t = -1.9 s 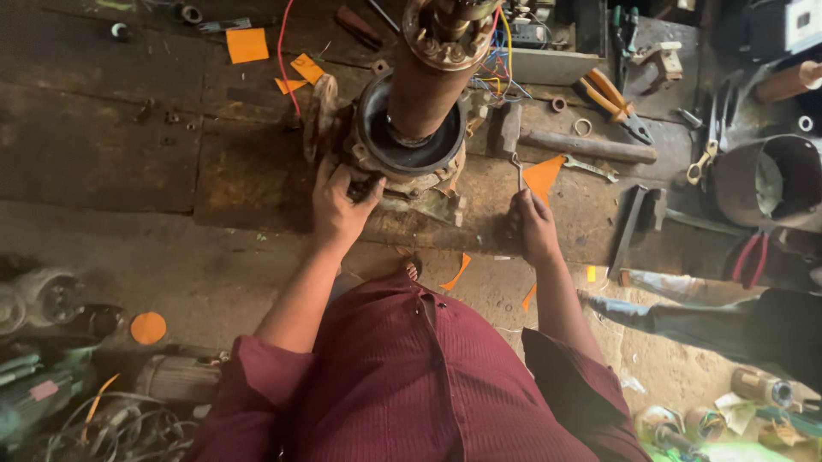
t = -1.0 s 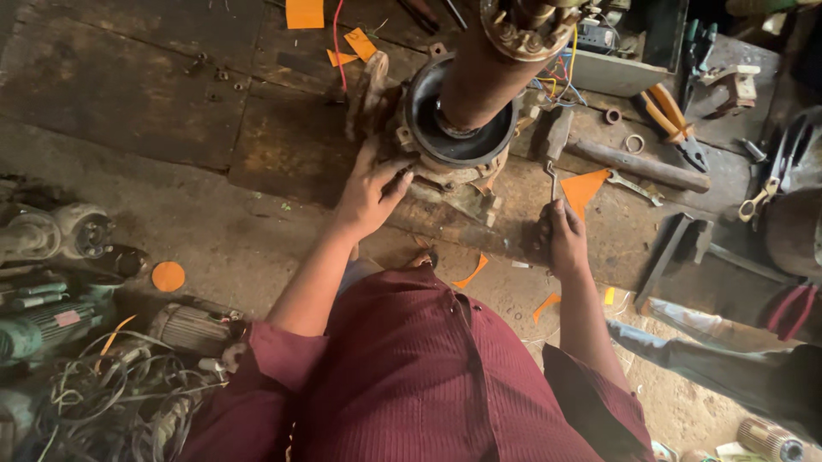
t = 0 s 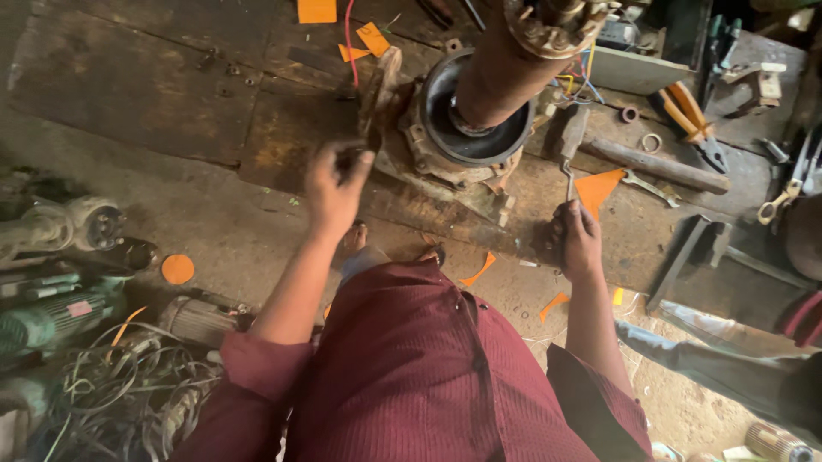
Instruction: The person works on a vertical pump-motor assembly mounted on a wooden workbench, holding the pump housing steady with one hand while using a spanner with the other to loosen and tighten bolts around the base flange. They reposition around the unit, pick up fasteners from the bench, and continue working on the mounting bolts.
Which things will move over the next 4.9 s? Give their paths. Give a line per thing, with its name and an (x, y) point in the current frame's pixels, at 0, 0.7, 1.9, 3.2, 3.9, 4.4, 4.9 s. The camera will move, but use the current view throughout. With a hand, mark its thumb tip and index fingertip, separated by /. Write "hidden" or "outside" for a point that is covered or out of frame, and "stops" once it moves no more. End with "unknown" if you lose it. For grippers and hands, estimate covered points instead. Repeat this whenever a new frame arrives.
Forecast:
long steel ring spanner: (570, 194) (572, 195) (373, 208) (366, 166) (420, 221) (441, 228) (474, 209)
rusty pump housing with upright rotor shaft: (475, 103) (475, 103) (479, 123) (482, 124) (501, 122) stops
left hand: (371, 155)/(361, 144) (241, 76)/(211, 52) (410, 91)/(412, 72) (408, 126)/(422, 74) (422, 189)/(422, 170) (422, 209)/(420, 187) (417, 200)/(435, 162)
right hand: (572, 194)/(557, 207) (574, 192)/(557, 204) (397, 184)/(392, 179) (367, 150)/(358, 165) (412, 226)/(404, 226) (412, 234)/(434, 216) (471, 212)/(470, 223)

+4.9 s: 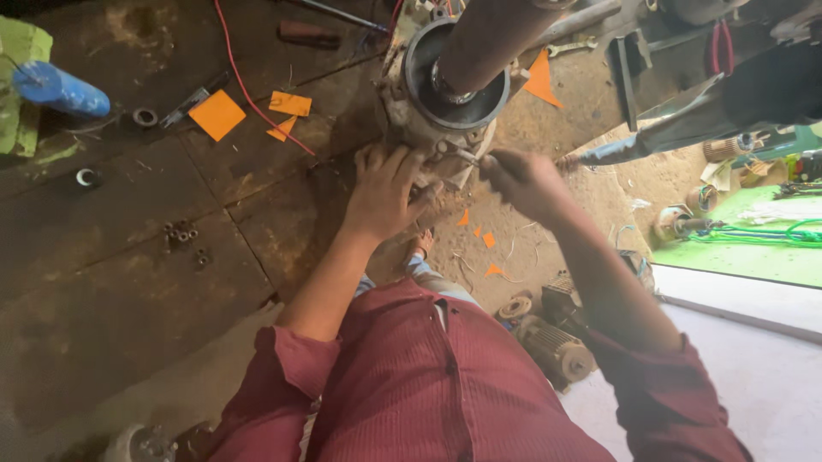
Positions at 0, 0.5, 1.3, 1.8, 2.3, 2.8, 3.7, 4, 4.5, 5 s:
long steel ring spanner: (478, 162) (436, 216) (478, 172) (464, 173) (462, 176) (424, 224) (512, 187) (527, 130) (528, 110) (527, 109)
rusty pump housing with upright rotor shaft: (455, 77) (454, 81) (455, 77) (454, 80) (450, 77) (442, 87) (409, 87) (396, 87) (392, 85) (380, 94)
left hand: (435, 191)/(424, 152) (429, 196)/(429, 154) (426, 203)/(424, 146) (421, 204)/(426, 144) (436, 191)/(425, 143) (417, 205)/(417, 154) (420, 167)/(400, 178) (413, 165)/(395, 177) (412, 164)/(394, 172) (399, 163)/(384, 184)
right hand: (481, 166)/(481, 174) (443, 177)/(432, 189) (479, 171)/(474, 176) (460, 171)/(459, 163) (467, 182)/(464, 188) (427, 193)/(413, 197) (521, 195)/(514, 193) (528, 129)/(521, 142) (528, 108)/(528, 118) (528, 109)/(529, 120)

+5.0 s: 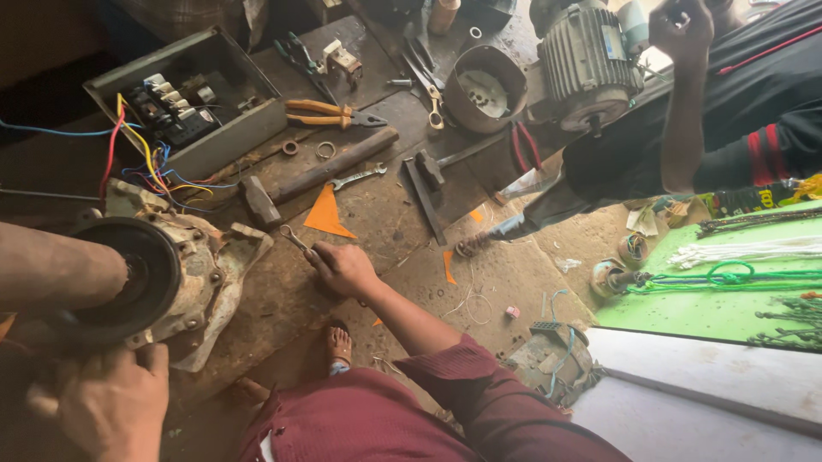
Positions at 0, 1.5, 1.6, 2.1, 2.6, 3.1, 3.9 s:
long steel ring spanner: (306, 249) (450, 189) (453, 184) (452, 184) (461, 178) (454, 181) (458, 152)
rusty pump housing with upright rotor shaft: (109, 276) hidden (189, 233) hidden hidden hidden (159, 269)
right hand: (302, 251)/(316, 258) (451, 192)/(457, 196) (459, 190)/(461, 194) (465, 186)/(467, 185) (575, 83)/(548, 91) (467, 183)/(463, 179) (466, 157)/(466, 165)

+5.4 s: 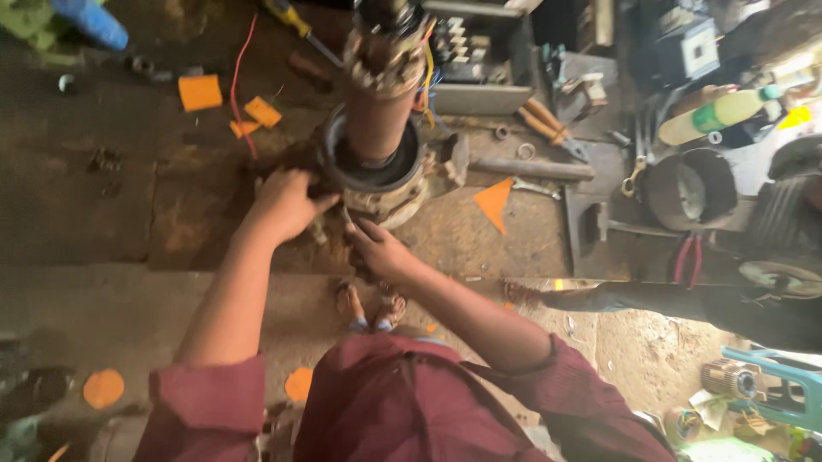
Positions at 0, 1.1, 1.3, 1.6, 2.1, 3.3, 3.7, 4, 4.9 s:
long steel ring spanner: (349, 223) (394, 212) (400, 241) (341, 242) (344, 232) (289, 250) (392, 227) (352, 237) (346, 235)
rusty pump housing with upright rotor shaft: (372, 141) (388, 144) (388, 149) (382, 151) (385, 148) (382, 153) (382, 151) (383, 146) (385, 152)
left hand: (349, 192)/(329, 177) (349, 203)/(332, 188) (351, 213)/(343, 204) (347, 217)/(340, 204) (349, 208)/(320, 196) (352, 201)/(329, 191) (345, 209)/(341, 190) stops
right hand: (343, 215)/(340, 216) (398, 222)/(401, 218) (392, 237)/(402, 241) (336, 247)/(336, 245) (344, 239)/(355, 238) (320, 224)/(315, 221) (382, 221)/(390, 225) (352, 247)/(362, 242) (339, 245)/(346, 249)

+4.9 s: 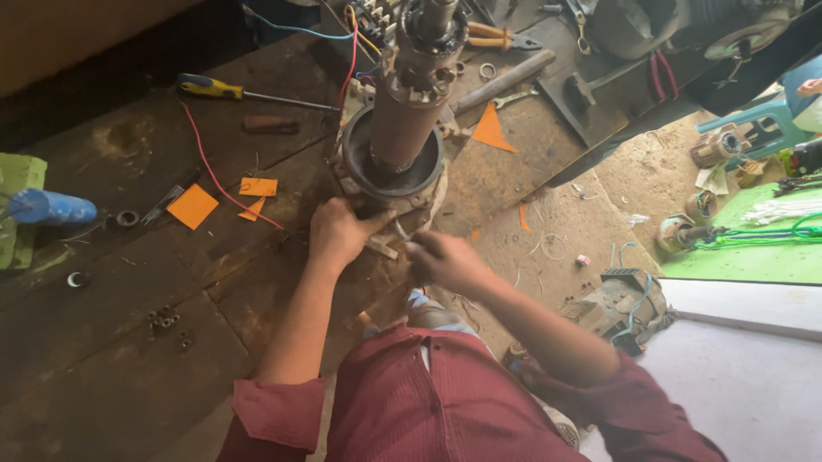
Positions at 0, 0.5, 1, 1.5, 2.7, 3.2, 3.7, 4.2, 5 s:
long steel ring spanner: (406, 237) (410, 233) (404, 238) (383, 276) (409, 238) (429, 234) (384, 274) (437, 192) (521, 227)
rusty pump housing with upright rotor shaft: (394, 148) (393, 148) (394, 146) (393, 147) (395, 148) (395, 145) (394, 147) (393, 150) (360, 161)
left hand: (395, 214)/(374, 202) (398, 212)/(372, 211) (395, 212)/(372, 203) (397, 205)/(372, 201) (390, 211)/(374, 205) (389, 209)/(374, 212) (388, 213)/(377, 207) (385, 218)/(375, 213) (380, 225)/(365, 237)
right hand: (409, 248)/(411, 248) (411, 232)/(415, 223) (409, 245)/(405, 255) (389, 243)/(378, 248) (413, 243)/(407, 242) (439, 246)/(439, 242) (391, 257)/(383, 259) (436, 189)/(440, 184) (532, 224)/(528, 237)

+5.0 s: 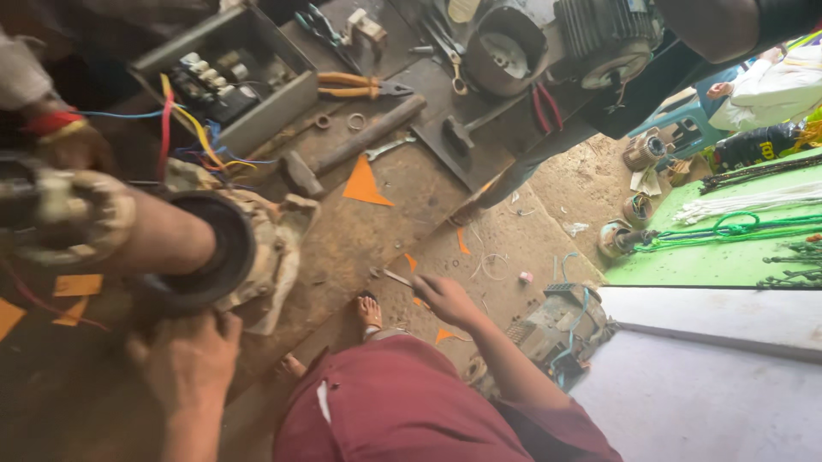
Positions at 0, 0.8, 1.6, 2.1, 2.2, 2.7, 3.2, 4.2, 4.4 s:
long steel ring spanner: (406, 282) (350, 205) (348, 209) stops
left hand: (224, 312)/(206, 329) (214, 299)/(190, 310) (216, 297)/(179, 298) (211, 299)/(174, 297) (203, 288)/(181, 300) (203, 295)/(176, 305) (183, 309)/(158, 320) (218, 306)/(191, 314) (220, 298)/(191, 307)
right hand: (414, 281)/(417, 291) (352, 198)/(356, 205) (349, 201)/(356, 215) stops

